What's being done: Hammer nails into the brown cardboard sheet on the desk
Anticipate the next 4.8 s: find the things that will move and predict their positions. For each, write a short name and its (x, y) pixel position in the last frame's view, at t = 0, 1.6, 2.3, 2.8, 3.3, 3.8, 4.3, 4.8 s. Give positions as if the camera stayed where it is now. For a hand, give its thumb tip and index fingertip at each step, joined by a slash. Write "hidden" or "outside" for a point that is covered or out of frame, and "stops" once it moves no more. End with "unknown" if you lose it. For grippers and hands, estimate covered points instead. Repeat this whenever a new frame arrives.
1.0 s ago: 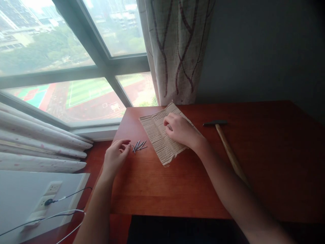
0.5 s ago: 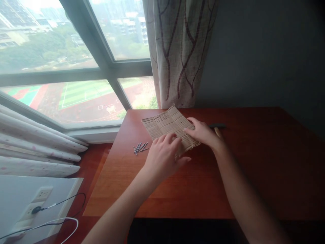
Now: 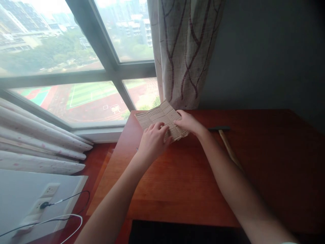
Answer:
wooden-handled hammer: (230, 150) (157, 175) (152, 168) stops
left hand: (171, 137)/(169, 132) (193, 208)/(208, 204) (198, 155)/(199, 158) (193, 150)/(195, 152) stops
right hand: (175, 122)/(172, 116) (164, 180)/(166, 178) (195, 135)/(191, 141) (191, 139)/(188, 140) stops

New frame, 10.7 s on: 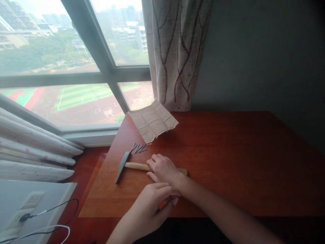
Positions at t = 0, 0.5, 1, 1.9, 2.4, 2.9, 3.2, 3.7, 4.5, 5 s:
brown cardboard sheet: (152, 121) (152, 121) (152, 122) (153, 124) (184, 156) (191, 160) (190, 159) (190, 159) (194, 159) (196, 158)
wooden-handled hammer: (146, 167) (155, 157) (177, 114) (167, 116) (201, 149) (234, 136) (263, 129) (255, 133) (263, 134) (246, 117)
left hand: (175, 200)/(183, 201) (110, 151)/(108, 147) unknown
right hand: (147, 174)/(149, 168) (165, 165)/(163, 161) (182, 122)/(182, 120) (173, 123)/(173, 123) (210, 158)/(207, 153) (229, 148)/(230, 147) (237, 134)/(237, 148) (230, 138)/(229, 150) (228, 138)/(229, 152) (221, 128)/(225, 140)

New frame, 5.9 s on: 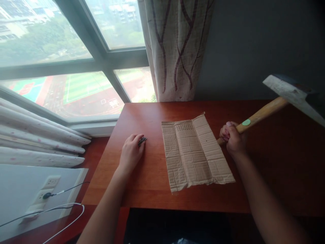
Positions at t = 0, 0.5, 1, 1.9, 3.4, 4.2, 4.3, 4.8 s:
left hand: (144, 141)/(144, 137) (145, 139)/(145, 136) (140, 143)/(140, 137) (143, 141)/(142, 139) (147, 142)/(144, 133) (139, 147)/(137, 140) (137, 149)/(134, 142) (141, 146)/(138, 140)

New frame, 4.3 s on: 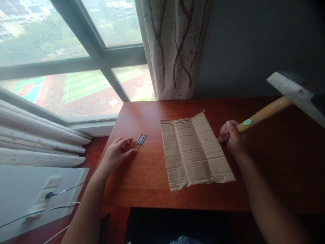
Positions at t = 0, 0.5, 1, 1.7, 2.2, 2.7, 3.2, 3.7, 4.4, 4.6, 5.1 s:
bunch of metal nails: (142, 140) (142, 139) (142, 139) (143, 138) (144, 139) (144, 138) (146, 138) (147, 137) (149, 137) (150, 136) (152, 137)
left hand: (137, 148)/(134, 141) (141, 145)/(138, 140) (138, 145)/(134, 140) (140, 139)/(140, 138) (144, 141)/(143, 137) (143, 140)/(145, 138) (145, 140)/(148, 138) (146, 139)/(148, 137) (146, 139)/(146, 141) (148, 138)/(148, 141) (150, 138)/(148, 142)

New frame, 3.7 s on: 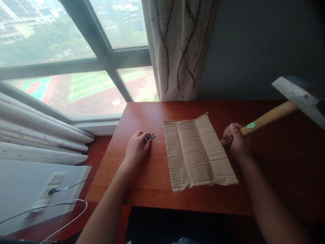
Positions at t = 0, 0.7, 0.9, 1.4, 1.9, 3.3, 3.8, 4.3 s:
bunch of metal nails: (150, 137) (152, 137) (153, 137) (155, 138) (155, 138) (160, 134) stops
left hand: (149, 139)/(151, 137) (149, 139)/(149, 141) (151, 138)/(151, 141) (153, 138)/(151, 142) (154, 143)/(153, 145) (194, 126)/(194, 126) stops

